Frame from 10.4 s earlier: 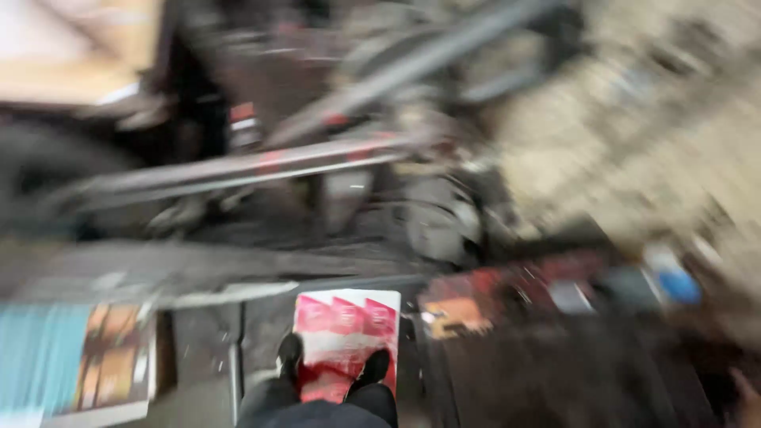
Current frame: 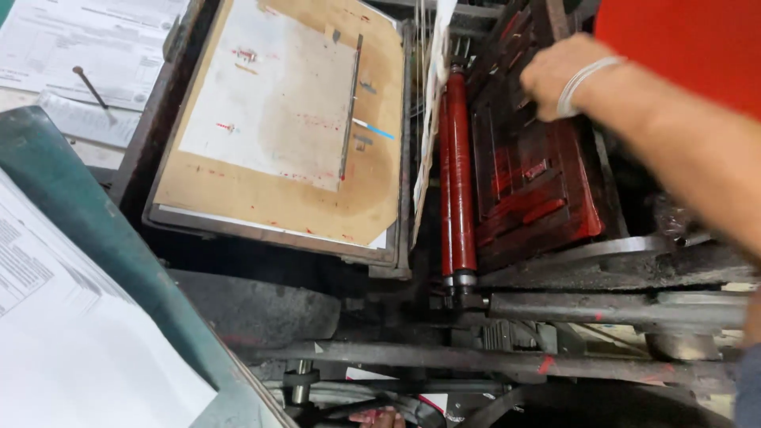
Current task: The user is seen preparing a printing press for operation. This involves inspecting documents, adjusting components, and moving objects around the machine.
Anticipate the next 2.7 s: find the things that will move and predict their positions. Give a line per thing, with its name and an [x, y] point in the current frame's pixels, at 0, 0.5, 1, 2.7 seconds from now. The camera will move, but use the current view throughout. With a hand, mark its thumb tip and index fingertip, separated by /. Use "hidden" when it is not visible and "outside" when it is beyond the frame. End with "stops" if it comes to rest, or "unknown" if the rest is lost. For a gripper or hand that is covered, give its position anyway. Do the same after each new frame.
metal printing chase with red-inked type: [533, 149] [526, 153] [529, 148] outside
right hand: [553, 106]/[553, 91] [540, 111]/[541, 91] [557, 84]/[560, 72] outside

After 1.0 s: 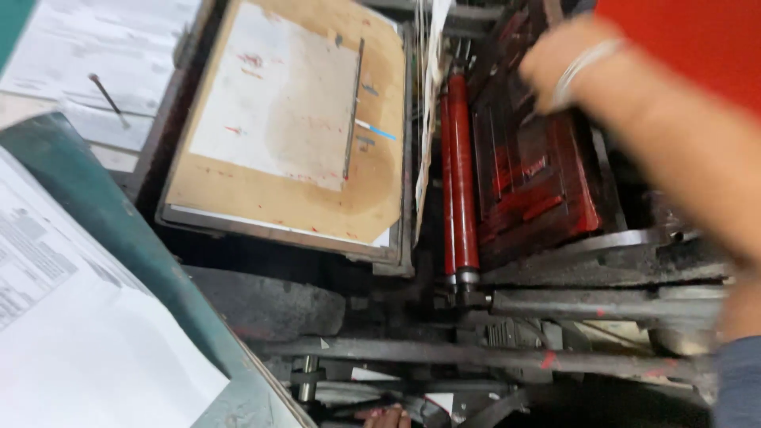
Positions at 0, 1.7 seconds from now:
metal printing chase with red-inked type: [531, 145] outside
right hand: [559, 82]/[561, 71] outside

